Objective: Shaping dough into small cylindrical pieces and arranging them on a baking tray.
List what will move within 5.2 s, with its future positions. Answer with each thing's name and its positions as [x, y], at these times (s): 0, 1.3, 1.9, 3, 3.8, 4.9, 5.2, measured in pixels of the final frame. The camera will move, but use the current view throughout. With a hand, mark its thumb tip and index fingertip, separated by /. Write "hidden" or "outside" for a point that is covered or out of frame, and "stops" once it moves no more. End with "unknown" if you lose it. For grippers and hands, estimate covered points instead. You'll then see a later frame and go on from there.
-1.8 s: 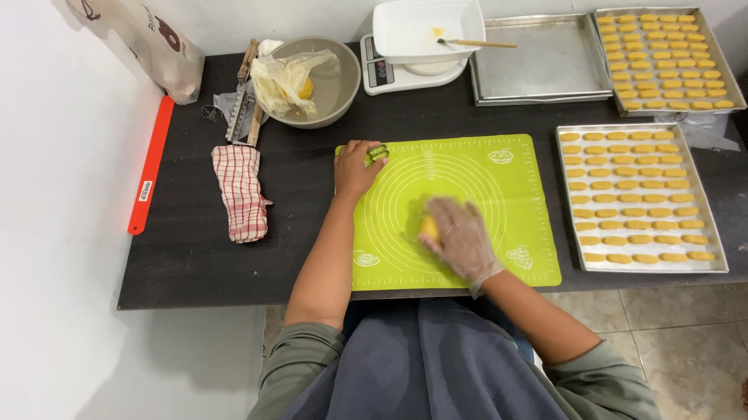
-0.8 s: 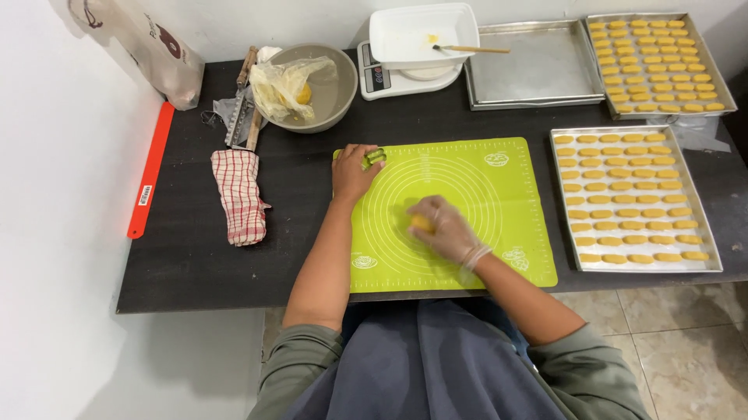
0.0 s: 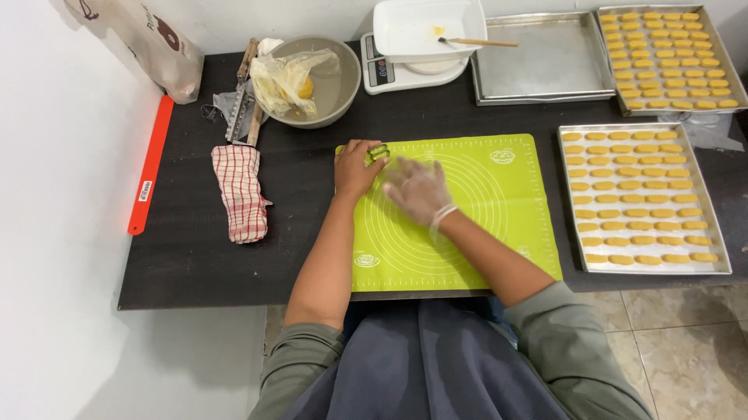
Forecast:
yellow dough ball: hidden [417, 206] hidden [453, 201] [438, 188] hidden hidden
right hand: [384, 189]/[386, 176] [414, 165]/[405, 155] [415, 242]/[404, 223] [451, 212]/[469, 186] [424, 190]/[424, 177] [382, 207]/[381, 174] [378, 209]/[382, 173]

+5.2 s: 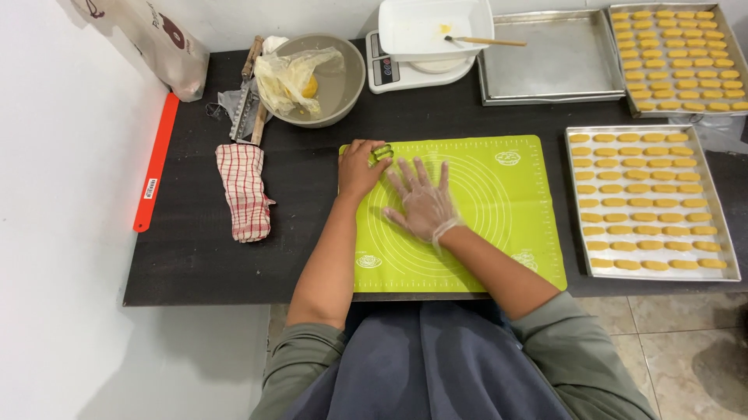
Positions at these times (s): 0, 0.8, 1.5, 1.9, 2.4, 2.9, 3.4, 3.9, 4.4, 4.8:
yellow dough ball: hidden [425, 212] [457, 184] [452, 186] [441, 179] [364, 159] [358, 160] [360, 154] [347, 159] [343, 164]
gray mixing bowl: [316, 81] [316, 81] [317, 92] [329, 151] [338, 167] stops
yellowish plastic bag with dough: [288, 81] [288, 81] [288, 81] [288, 81] [288, 81] [316, 161] [315, 157] [337, 149] [337, 144] [331, 141]
left hand: [390, 159]/[383, 143] [371, 146]/[362, 118] [311, 138]/[302, 136] [319, 206]/[315, 204] [323, 220]/[304, 195] [300, 162]/[292, 168] [314, 159]/[285, 160] [356, 175]/[350, 149] [360, 188]/[339, 133] [368, 182]/[340, 127]
right hand: [382, 209]/[387, 172] [421, 234]/[422, 195] [440, 188]/[443, 159] [446, 176]/[442, 164] [446, 177]/[439, 154] [369, 162]/[363, 149] [365, 159]/[368, 147] [362, 163]/[354, 153] [357, 156]/[349, 150] [371, 139]/[345, 151]

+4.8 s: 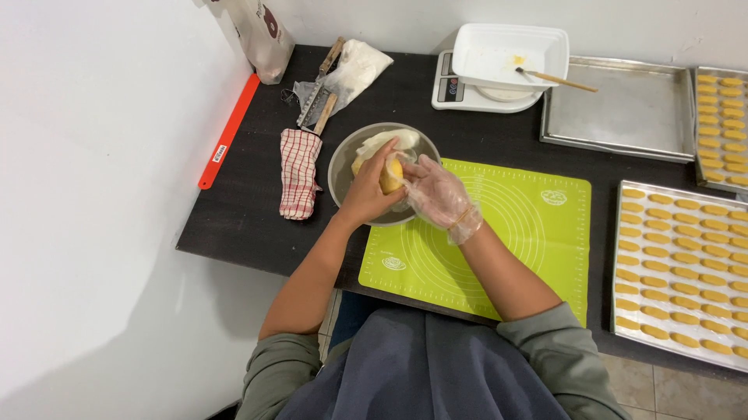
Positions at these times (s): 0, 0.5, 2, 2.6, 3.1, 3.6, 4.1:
yellow dough ball: [392, 174] [407, 191] [415, 125] stops
gray mixing bowl: [383, 174] [383, 174] [397, 136] [397, 117] stops
yellowish plastic bag with dough: [385, 149] [383, 148] [384, 107] stops
red checkered cloth: [298, 174] [298, 174] [298, 174] [298, 174] [302, 165] [306, 171] [311, 188]
left hand: [408, 192]/[396, 138] [412, 193]/[409, 177] [363, 170]/[342, 154] [365, 157]/[347, 137] [311, 182]/[306, 173] [307, 176]/[304, 180] [441, 205]/[447, 199]
right hand: [421, 154]/[395, 160] [467, 150]/[461, 131] [411, 163]/[415, 148] [420, 149]/[417, 140] [439, 163]/[435, 152] [465, 143]/[441, 145] [503, 150]/[477, 142]

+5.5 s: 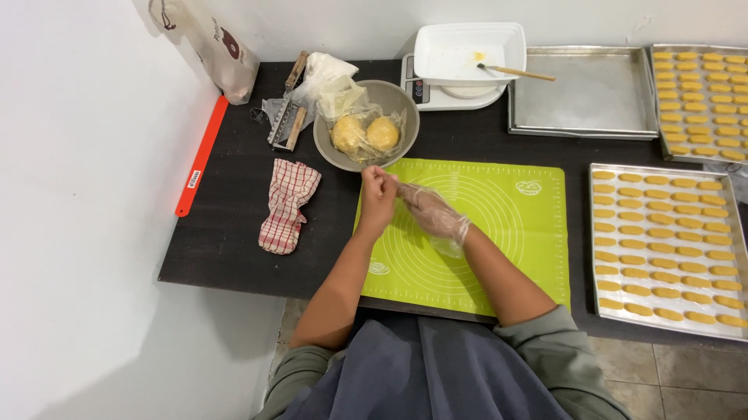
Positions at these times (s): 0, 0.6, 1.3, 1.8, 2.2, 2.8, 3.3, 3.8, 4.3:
left hand: [391, 178]/[386, 176] [379, 188]/[384, 186] [404, 192]/[404, 193] [400, 183]/[401, 178] [391, 178]/[396, 187] [396, 175]/[398, 180] [398, 177]/[398, 167] [389, 171]/[390, 172] [418, 188]/[419, 192]
right hand: [402, 205]/[385, 192] [479, 154]/[432, 143] [478, 152]/[429, 144] [472, 155]/[420, 151] [466, 157]/[416, 155] [459, 166]/[407, 168] [450, 174]/[398, 176] [433, 183]/[392, 181] [417, 192]/[402, 196]

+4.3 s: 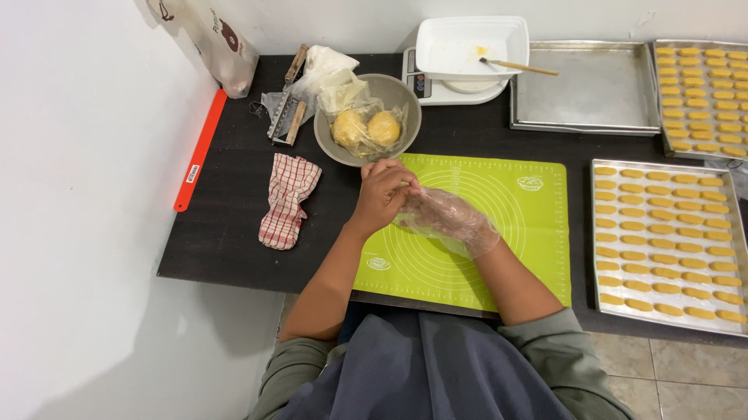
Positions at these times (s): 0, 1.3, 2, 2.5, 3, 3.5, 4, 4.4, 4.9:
clear plastic glove: [444, 217] [429, 208] [417, 226] [397, 200] [374, 131] [352, 180] [360, 189] [272, 108] [301, 138]
left hand: [417, 184]/[419, 187] [395, 177]/[394, 182] [379, 180]/[375, 189] [344, 163]/[345, 177] [317, 127]/[324, 142] [304, 176]/[311, 179] [360, 214]/[357, 175] [277, 146]/[263, 127] [287, 144]/[260, 126]
right hand: [417, 188]/[401, 192] [436, 183]/[391, 181] [445, 235]/[411, 216] [453, 235]/[450, 194] [427, 133]/[442, 92] [411, 192]/[415, 179] [402, 182]/[392, 176] [442, 188]/[433, 169] [442, 222]/[432, 208]

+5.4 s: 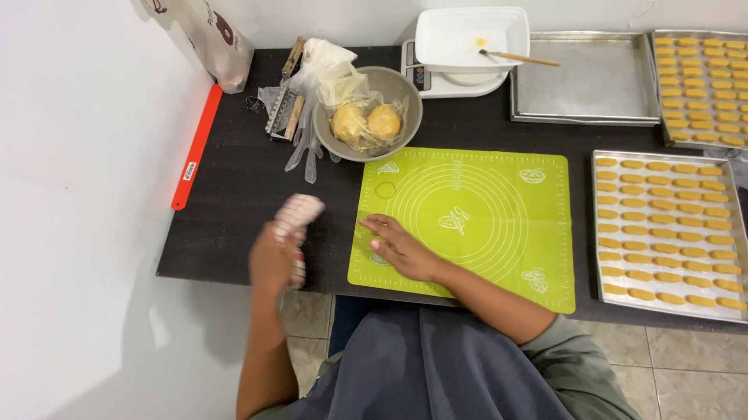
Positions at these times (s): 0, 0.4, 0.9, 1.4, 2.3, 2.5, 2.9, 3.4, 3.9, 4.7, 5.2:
red checkered cloth: [293, 231] [410, 217] [451, 215] [413, 165] [504, 169] [422, 154] [484, 126] [546, 176] [414, 231] [336, 224] [341, 228]
baking tray of dough pieces: [667, 232] [667, 232] [667, 232] [667, 232] [667, 232] [667, 232] [667, 232] [667, 232] [667, 232] [660, 230] [645, 233]
left hand: [290, 236]/[283, 226] [404, 253]/[414, 217] [406, 227]/[411, 199] [353, 181]/[367, 166] [401, 188]/[407, 168] [407, 181]/[404, 157] [412, 178]/[400, 154] [418, 183]/[415, 155] [423, 215]/[424, 185] [329, 184]/[329, 169] [330, 180]/[337, 172]
right hand: [372, 242]/[360, 221] [413, 212]/[413, 184] [470, 234]/[465, 217] [411, 196]/[411, 174] [500, 201]/[497, 174] [422, 181]/[415, 161] [479, 152]/[480, 132] [530, 201]/[546, 181] [450, 239]/[442, 214] outside/[741, 284] [724, 282]/[712, 279]

